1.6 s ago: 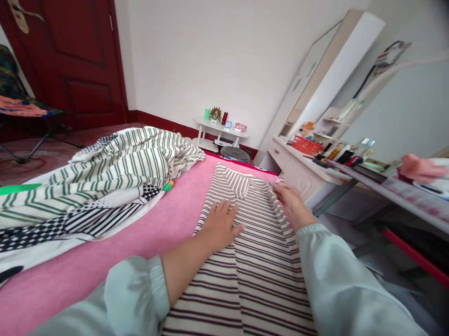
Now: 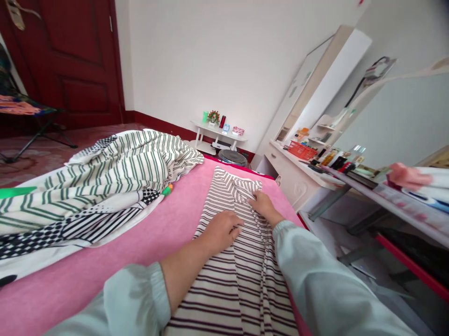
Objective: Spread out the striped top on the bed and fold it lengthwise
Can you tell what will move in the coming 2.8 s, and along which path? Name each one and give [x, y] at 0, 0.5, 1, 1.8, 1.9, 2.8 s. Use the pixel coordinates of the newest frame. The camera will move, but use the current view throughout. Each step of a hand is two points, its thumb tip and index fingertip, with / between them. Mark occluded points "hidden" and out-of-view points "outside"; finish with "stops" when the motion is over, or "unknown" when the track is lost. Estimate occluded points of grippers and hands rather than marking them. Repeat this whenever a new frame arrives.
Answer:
white top with dark stripes: [235, 241] [228, 243] [229, 259] [232, 272] [231, 270] [229, 239]
left hand: [240, 230]/[245, 229] [237, 226]/[243, 212] [246, 234]/[249, 232] [235, 241]/[236, 241] [233, 244]/[234, 243] [233, 228]/[236, 230]
right hand: [250, 200]/[251, 197] [245, 178]/[247, 175] outside outside outside [236, 199]/[238, 189]

